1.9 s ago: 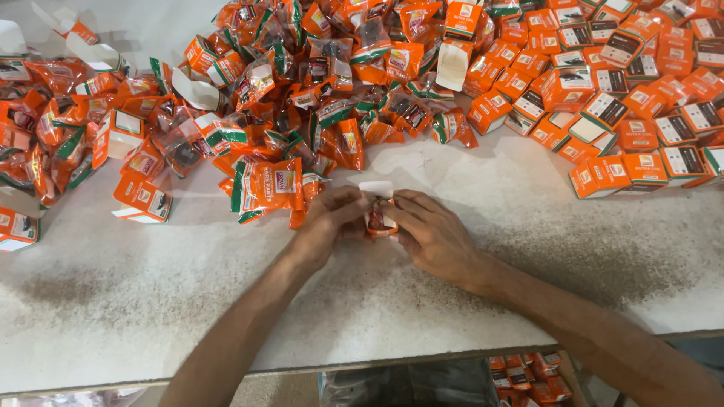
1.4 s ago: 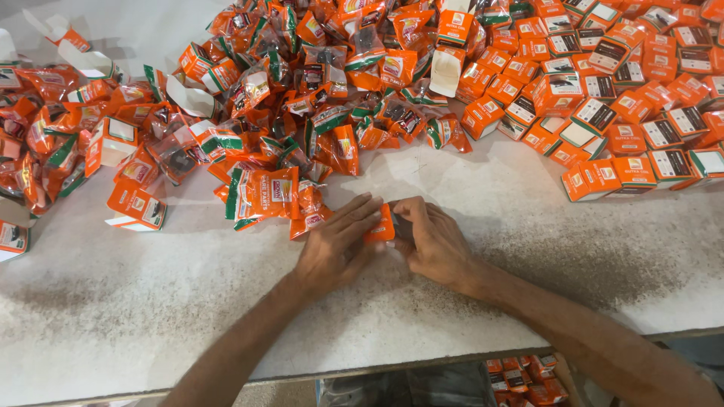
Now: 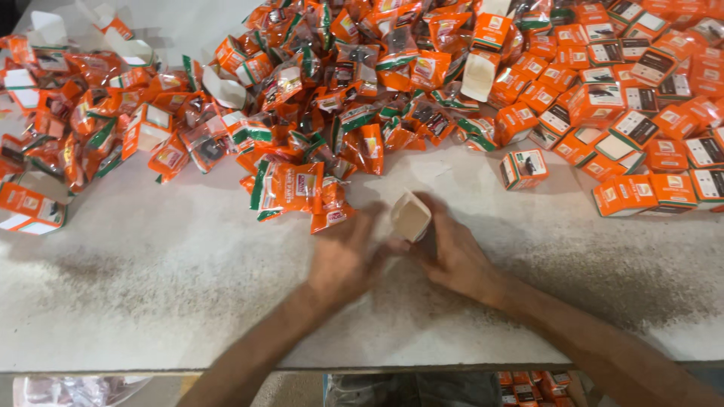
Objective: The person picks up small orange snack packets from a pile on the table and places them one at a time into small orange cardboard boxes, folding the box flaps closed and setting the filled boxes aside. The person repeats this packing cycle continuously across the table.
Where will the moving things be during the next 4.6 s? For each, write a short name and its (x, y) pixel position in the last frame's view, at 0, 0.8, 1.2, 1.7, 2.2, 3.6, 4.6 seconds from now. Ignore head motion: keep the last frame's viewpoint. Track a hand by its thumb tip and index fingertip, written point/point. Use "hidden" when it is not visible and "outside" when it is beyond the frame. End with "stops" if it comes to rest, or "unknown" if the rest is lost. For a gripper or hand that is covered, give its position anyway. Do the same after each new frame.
small orange cardboard box: (412, 219) (416, 231) (425, 230) (416, 214) (409, 210) (500, 155) (527, 108)
small orange cardboard box: (478, 77) (478, 77) (478, 77) (478, 77) (478, 77) (478, 77) (539, 141)
orange and green snack packet: (288, 187) (374, 232) (418, 219) (416, 211) (408, 210) hidden hidden
orange and green snack packet: (477, 132) (477, 132) (477, 132) (477, 132) (477, 132) (477, 132) (502, 127)
left hand: (401, 242)/(382, 207) (371, 248)/(360, 245) (397, 238)/(401, 221) (412, 203)/(393, 181) (386, 198)/(397, 200) (414, 225)/(420, 206) (506, 115)/(522, 94)
right hand: (406, 249)/(417, 197) (419, 257)/(419, 218) (417, 251)/(421, 212) (415, 240)/(420, 199) (418, 236)/(417, 202) (487, 169)/(504, 126) (532, 167)/(553, 127)

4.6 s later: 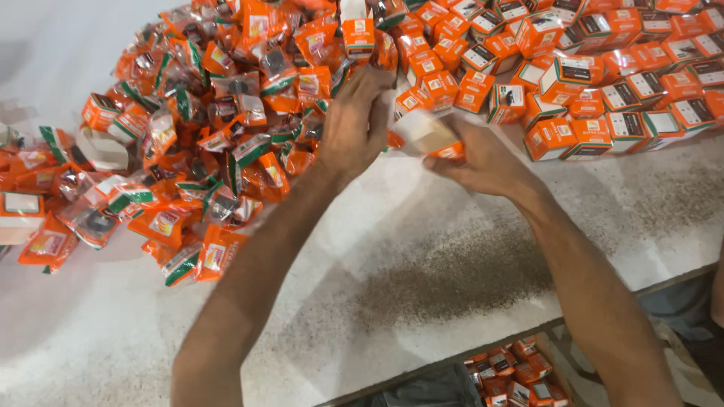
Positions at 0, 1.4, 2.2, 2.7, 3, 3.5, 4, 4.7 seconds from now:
small orange cardboard box: (431, 136) (347, 229) (342, 233) (349, 232) (351, 232) (401, 153) stops
orange and green snack packet: (221, 252) (221, 252) (221, 252) (221, 252) (221, 252) (221, 252) (249, 269) (334, 244)
orange and green snack packet: (388, 133) (336, 231) (335, 234) hidden hidden hidden hidden hidden
left hand: (391, 120)/(399, 97) (343, 226)/(323, 210) (346, 225)/(341, 217) (347, 245)/(343, 230) (343, 268)/(351, 246) (57, 173)/(60, 179) (243, 286)/(264, 242) (339, 268)/(333, 233)
right hand: (430, 162)/(441, 119) (351, 260)/(349, 215) (356, 253)/(353, 231) (359, 253)/(358, 220) (366, 256)/(359, 242) (357, 221)/(366, 171) (348, 271)/(345, 223) (349, 269)/(341, 232)

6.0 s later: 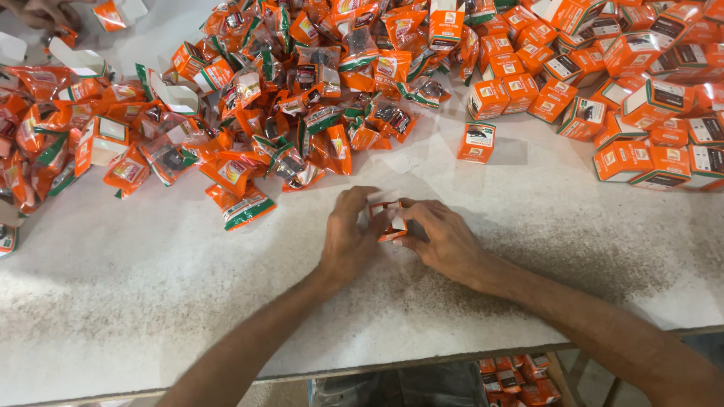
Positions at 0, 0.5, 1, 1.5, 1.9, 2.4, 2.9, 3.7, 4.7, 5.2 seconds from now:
small orange cardboard box: (476, 142) (476, 142) (476, 142) (476, 142) (495, 131) (547, 124) stops
small orange cardboard box: (388, 219) (399, 221) (401, 227) (398, 223) (459, 134) (464, 110) stops
small orange cardboard box: (175, 96) (175, 96) (175, 96) (175, 96) (175, 96) (346, 169) (398, 221) (393, 219) (388, 220) (403, 222)
orange and green snack packet: (295, 168) (295, 168) (295, 168) (295, 168) (295, 168) (300, 173) (305, 178) (388, 222) (386, 216) hidden
left hand: (388, 212)/(384, 195) (390, 234)/(388, 220) (385, 248)/(389, 224) (378, 250)/(389, 227) (269, 151)/(266, 136) (311, 187)/(336, 172) (315, 191)/(306, 170) (378, 217)/(363, 194) (374, 214)/(377, 197) (386, 240)/(391, 225)
right hand: (396, 243)/(401, 212) (398, 244)/(411, 208) (398, 246)/(400, 212) (397, 244)/(400, 221) (454, 152)/(470, 116) (400, 240)/(411, 165) (394, 250)/(395, 203) (392, 251)/(394, 205) (396, 245)/(399, 222) (401, 243)/(412, 209)

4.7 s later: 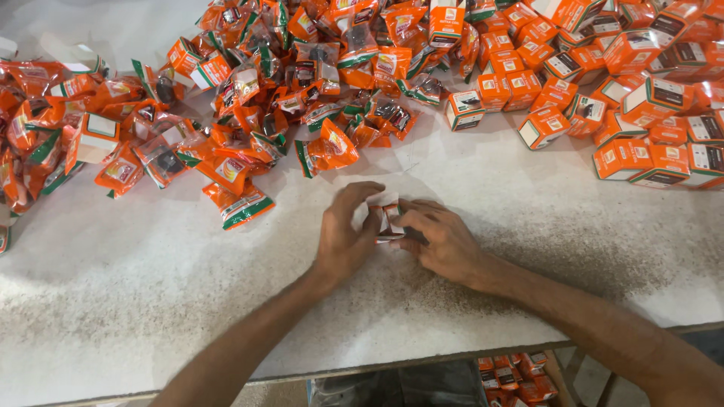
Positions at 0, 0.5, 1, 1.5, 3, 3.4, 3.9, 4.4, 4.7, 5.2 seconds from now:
small orange cardboard box: (464, 110) (464, 110) (459, 103) (495, 64) stops
small orange cardboard box: (387, 220) (403, 222) (456, 130) (497, 91) stops
small orange cardboard box: (446, 24) (446, 24) (446, 24) outside (392, 212) (385, 212) (388, 213) (398, 213) stops
orange and green snack packet: (326, 149) (326, 149) (326, 149) (326, 149) (386, 208) (382, 206) hidden hidden hidden hidden
left hand: (373, 214)/(376, 198) (385, 241)/(390, 226) (382, 175)/(380, 156) (477, 38)/outside (383, 211)/(363, 179) (386, 210)/(383, 202) (384, 204)/(386, 194) (386, 225)/(387, 213) (388, 232)/(390, 217) (387, 238)/(392, 223)
right hand: (395, 246)/(398, 222) (401, 244)/(412, 209) (436, 147)/(447, 105) (474, 123)/(530, 65) (389, 241)/(395, 204) (391, 237)/(390, 204) (390, 235)/(396, 210) (391, 233)/(407, 201) (399, 233)/(405, 201) (399, 231)/(402, 201)

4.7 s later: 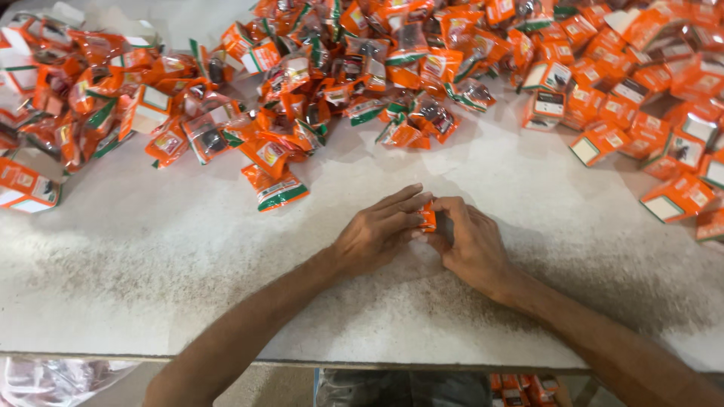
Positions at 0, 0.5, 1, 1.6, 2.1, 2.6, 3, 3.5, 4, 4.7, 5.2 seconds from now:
small orange cardboard box: (429, 217) (427, 220) (473, 170) (588, 123) stops
small orange cardboard box: (146, 111) (146, 111) (146, 111) (383, 200) (427, 189) (428, 200) (426, 211) (416, 209) (407, 203) (409, 209) (416, 213)
orange and green snack packet: (166, 142) (166, 142) (166, 142) (359, 193) (386, 228) (385, 226) (412, 208) (417, 211) hidden hidden hidden
left hand: (416, 235)/(420, 220) (413, 241)/(421, 226) (303, 170)/(292, 154) (371, 214)/(374, 186) (365, 256)/(377, 208) (385, 239)/(379, 220) (405, 218)/(407, 197) (407, 206)/(411, 188) (400, 191)/(399, 186) (397, 210)/(414, 189) (404, 229)/(405, 214)
right hand: (426, 237)/(436, 206) (426, 236)/(433, 206) (473, 193)/(479, 151) (396, 244)/(396, 196) (433, 214)/(429, 163) (414, 228)/(424, 181) (414, 238)/(418, 198) (407, 240)/(418, 196) (409, 236)/(416, 193) (413, 231)/(424, 200) (415, 231)/(429, 203)

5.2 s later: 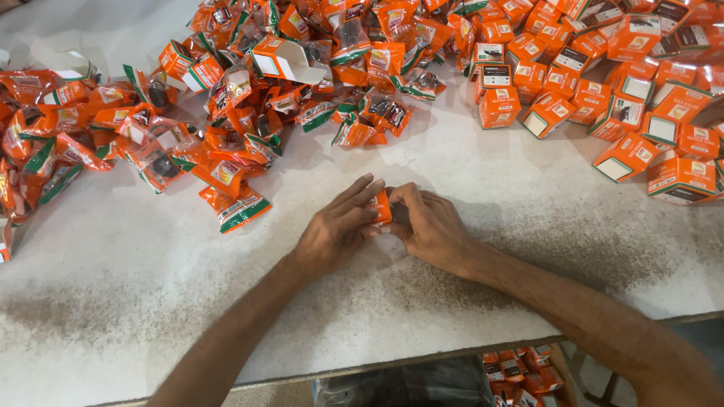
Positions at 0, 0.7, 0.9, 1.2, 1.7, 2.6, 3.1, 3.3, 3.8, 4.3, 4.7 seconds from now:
small orange cardboard box: (384, 209) (480, 113) (482, 109) (482, 109) (482, 109) (482, 109) (482, 109) (482, 109) (482, 109) (482, 109) hidden
small orange cardboard box: (283, 60) (283, 60) (300, 41) (442, 157) (405, 184) (387, 199) (383, 200) (384, 203) (395, 205) (396, 208) (461, 124)
orange and green snack packet: (358, 132) (358, 132) (358, 132) (358, 132) (341, 166) (384, 199) (381, 202) (384, 203) hidden hidden hidden
left hand: (374, 226)/(373, 212) (280, 91)/(272, 31) (296, 66)/(287, 28) (391, 191)/(406, 156) (340, 173)/(341, 164) (378, 195)/(370, 175) (355, 188)/(371, 189) (375, 193)/(371, 191) (383, 222)/(386, 200) (365, 237)/(383, 221) (364, 130)/(369, 111)
right hand: (386, 227)/(395, 197) (435, 160)/(461, 114) (406, 195)/(418, 149) (424, 176)/(430, 153) (403, 206)/(408, 168) (384, 229)/(396, 180) (388, 230)/(387, 195) (388, 228)/(391, 202) (391, 223)/(404, 193) (389, 225)/(398, 190) (449, 141)/(456, 106)

